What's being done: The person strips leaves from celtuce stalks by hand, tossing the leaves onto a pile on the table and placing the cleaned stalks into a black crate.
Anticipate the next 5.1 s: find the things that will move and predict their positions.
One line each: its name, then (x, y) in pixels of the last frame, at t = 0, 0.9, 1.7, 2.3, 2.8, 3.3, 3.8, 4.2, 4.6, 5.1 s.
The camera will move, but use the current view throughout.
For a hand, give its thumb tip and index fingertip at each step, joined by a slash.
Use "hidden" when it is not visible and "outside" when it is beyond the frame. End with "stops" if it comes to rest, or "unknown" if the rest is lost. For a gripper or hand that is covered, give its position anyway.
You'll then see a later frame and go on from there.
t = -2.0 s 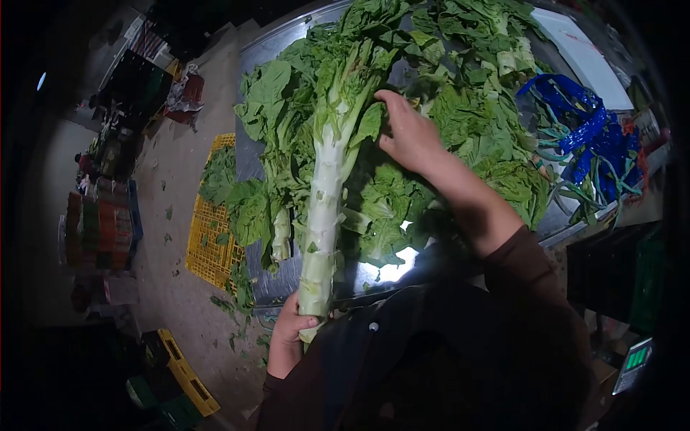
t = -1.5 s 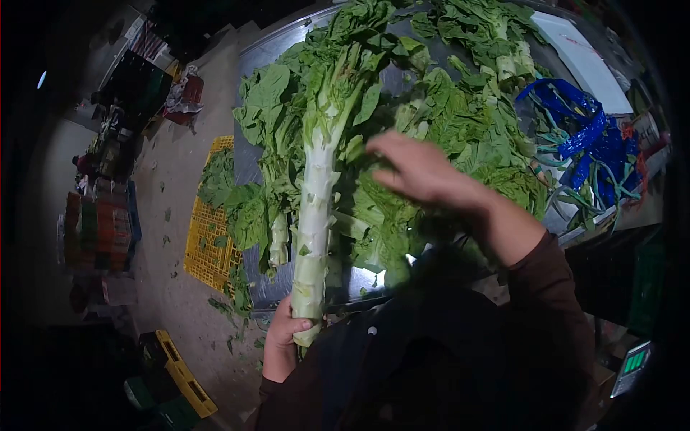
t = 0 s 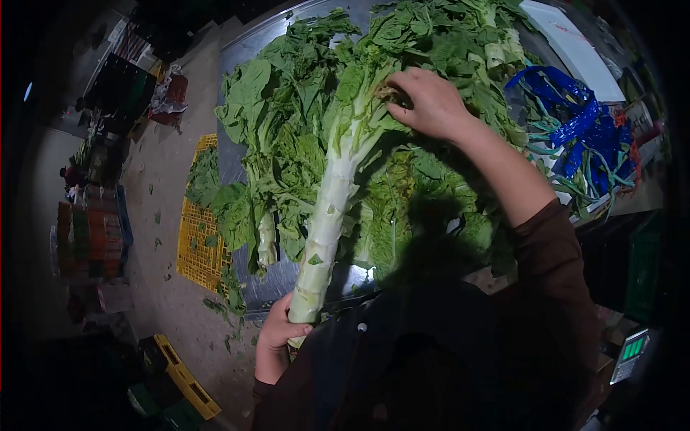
thick pale celtuce stalk with leafy top: (339, 178) (336, 169) (325, 163) (344, 155) (361, 150) (342, 191) (319, 154) (334, 160) (327, 164) (328, 169)
large celtuce leaf with pale rib: hidden hidden hidden hidden (405, 61) (352, 150) (380, 197) stops
left hand: (313, 328)/(312, 289) (313, 327)/(308, 287) (318, 312)/(311, 275) (315, 292)/(281, 255) (326, 300)/(304, 256) (301, 298)/(285, 268) (276, 294)/(256, 265) (274, 302)/(257, 274) (273, 301)/(254, 275) (270, 302)/(252, 277)
right hand: (393, 105)/(393, 83) (383, 92)/(377, 77) (374, 190)/(368, 184) (347, 135)/(328, 141) (355, 176)/(348, 173) (370, 193)/(382, 191) (419, 160)/(437, 138) (457, 42)/(473, 44) (458, 69)/(468, 69) (417, 87)/(423, 56)

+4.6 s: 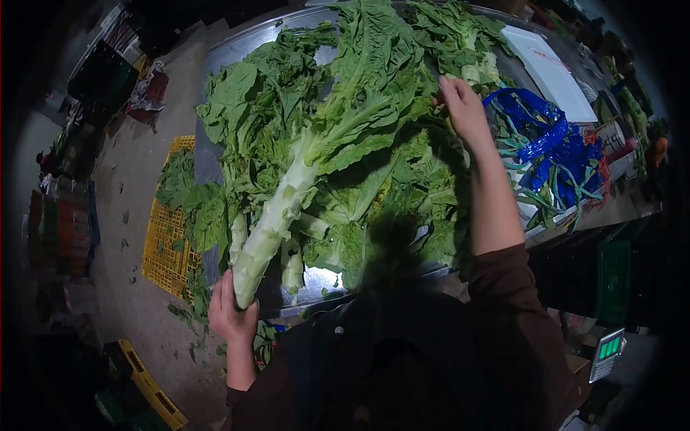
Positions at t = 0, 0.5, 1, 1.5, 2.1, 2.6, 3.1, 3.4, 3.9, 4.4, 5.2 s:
thick pale celtuce stalk with leafy top: (305, 167) (306, 172) (313, 176) (314, 164) (297, 166) (302, 173) (344, 186) (334, 195) (326, 188) (346, 168) (418, 216)
left hand: (245, 300)/(228, 272) (242, 301)/(227, 273) (241, 300)/(227, 272) (247, 294)/(232, 264) (245, 302)/(225, 272) (249, 306)/(229, 276) (253, 310)/(242, 280) (248, 311)/(237, 281) (243, 307)/(231, 282) (244, 299)/(235, 276) (262, 282)/(253, 262)
right hand: (435, 85)/(444, 87) (399, 97)/(406, 70) (379, 150)/(385, 126) (352, 234)/(357, 229) (433, 116)/(427, 87) (431, 124)/(436, 118) (439, 117)/(440, 107) (407, 152)/(407, 142) (460, 121)/(466, 116) (364, 225)/(352, 207) (395, 260)/(382, 212)

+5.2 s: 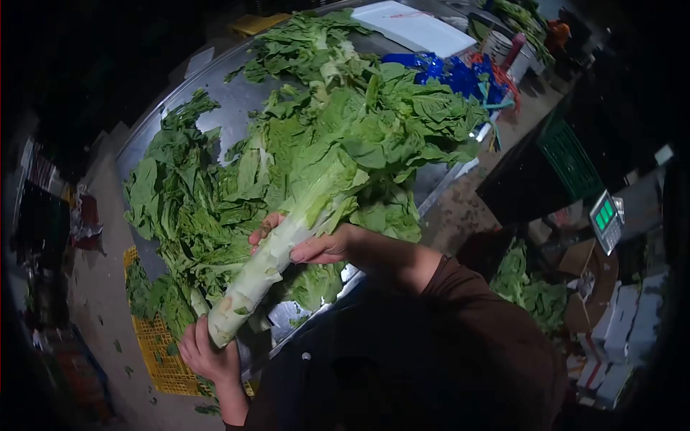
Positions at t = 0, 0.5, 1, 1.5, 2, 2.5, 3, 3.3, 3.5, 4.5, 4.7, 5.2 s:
thick pale celtuce stalk with leafy top: (307, 215) (367, 252) (449, 272) (492, 319) (506, 325) (502, 310) (565, 316) (551, 309) (528, 298) (505, 293) stops
left hand: (223, 333)/(204, 317) (240, 308)/(236, 293) (394, 299)/(412, 290) (507, 306)/(515, 296) (525, 299)/(534, 293) (489, 307)/(503, 290) (528, 328)/(529, 310) (505, 316)/(501, 308) (497, 318)/(492, 313) (489, 326)/(482, 321) (491, 327)/(484, 322) (495, 327)/(488, 322)
right hand: (296, 261)/(263, 228) (391, 298)/(384, 275) (509, 304)/(496, 302) (489, 373)/(489, 370) (542, 317)/(538, 321) (507, 362)/(507, 359) (569, 311)/(563, 309) (550, 312)/(557, 304) (536, 310)/(543, 300) (526, 285)/(529, 278) (520, 260)/(522, 256) (550, 281)/(548, 281)

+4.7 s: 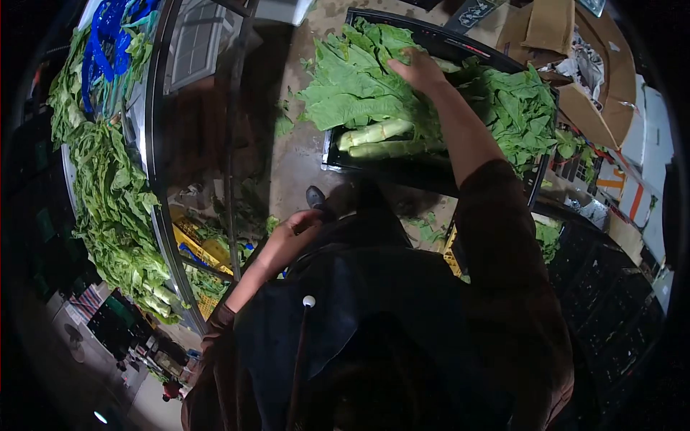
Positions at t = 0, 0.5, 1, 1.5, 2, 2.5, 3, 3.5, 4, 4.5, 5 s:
thick pale celtuce stalk with leafy top: (420, 113) (420, 113) (420, 113) (420, 113) (420, 113) (420, 113) (420, 113) (428, 121) (449, 94) (438, 88) (436, 85)
light green celtuce leaf: hidden (464, 95) (370, 143) (244, 217) (256, 203) (294, 173) stops
torn green leaf piece: hidden hidden hidden (357, 34) (260, 19) hidden hidden hidden hidden hidden hidden
left hand: (319, 229)/(320, 216) (323, 229)/(324, 215) (369, 199)/(357, 160) (264, 238)/(259, 242) (263, 212)/(257, 221) (263, 198)/(262, 195) (292, 133)/(275, 111) (362, 100)/(343, 57) (371, 42)/(351, 28) (388, 47)/(358, 31) (391, 63)/(361, 40)
right hand: (395, 60)/(405, 48) (491, 74)/(491, 72) (420, 132)/(419, 124) (372, 54)/(360, 37) (297, 2)/outside (298, 21)/(302, 19) (401, 72)/(400, 65) (448, 140)/(450, 125) (458, 104)/(466, 86) (450, 99)/(459, 81) (452, 94)/(456, 84)

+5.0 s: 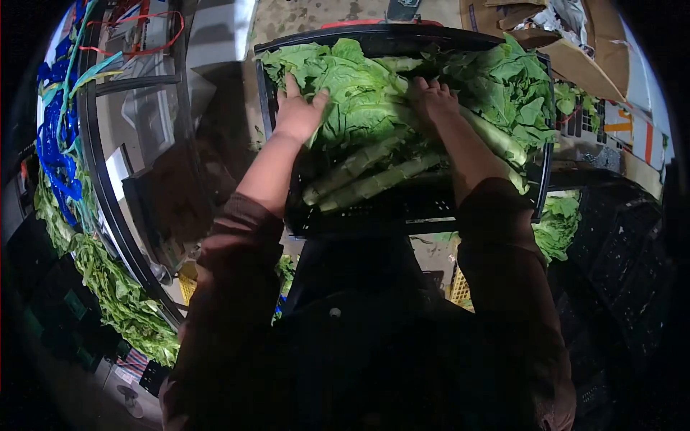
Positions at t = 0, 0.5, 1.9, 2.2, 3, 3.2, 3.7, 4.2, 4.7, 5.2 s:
long green celtuce stalk with ragged leaves: hidden hidden hidden hidden (169, 335) (169, 335) (169, 335) (169, 335) (163, 336) (141, 357)
small crumpled celtuce leaf: hidden (338, 58) (319, 45) (386, 110) (355, 166) (293, 241) (140, 337) hidden hidden hidden
left hand: (326, 95)/(285, 77) (317, 105)/(296, 79) (325, 65)/(326, 62) (230, 82)/(232, 75) (297, 329)/(299, 324) (261, 327)/(261, 317) (190, 356)/(178, 358) (170, 355)/(165, 356) (187, 361)/(188, 360) (180, 403)/(172, 389)
right hand: (419, 95)/(421, 80) (391, 97)/(397, 74) (314, 42)/(312, 46) (379, 118)/(378, 125) (355, 185)/(358, 169) (294, 256)/(296, 230) (155, 338)/(137, 334) (134, 317)/(129, 317) (133, 315)/(129, 313) (119, 359)/(109, 352)

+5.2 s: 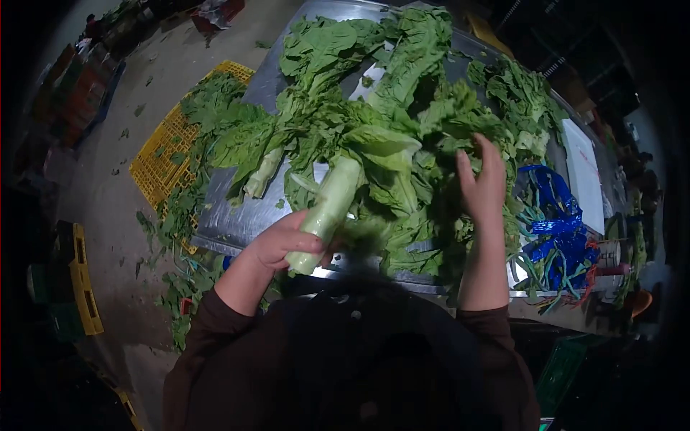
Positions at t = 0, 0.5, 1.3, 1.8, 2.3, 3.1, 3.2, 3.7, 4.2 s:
long green celtuce stalk with ragged leaves: (377, 124) (449, 108) (433, 120) (430, 122) (435, 116) (386, 72) (375, 75) (407, 102) (434, 109)
left hand: (317, 248)/(342, 227) (362, 220)/(356, 187) (360, 242)/(368, 219) (362, 230)/(345, 193) (345, 243)/(345, 218) (334, 196)/(319, 171) (326, 192)/(311, 171) (322, 196)/(309, 174) (354, 236)/(360, 211)
right hand: (457, 154)/(473, 135) (490, 93)/(445, 83) (459, 80)/(432, 73) (486, 78)/(443, 64) (448, 80)/(419, 64) (381, 145)/(388, 123) (400, 101)/(421, 86) (309, 220)/(310, 212) (451, 126)/(426, 129)

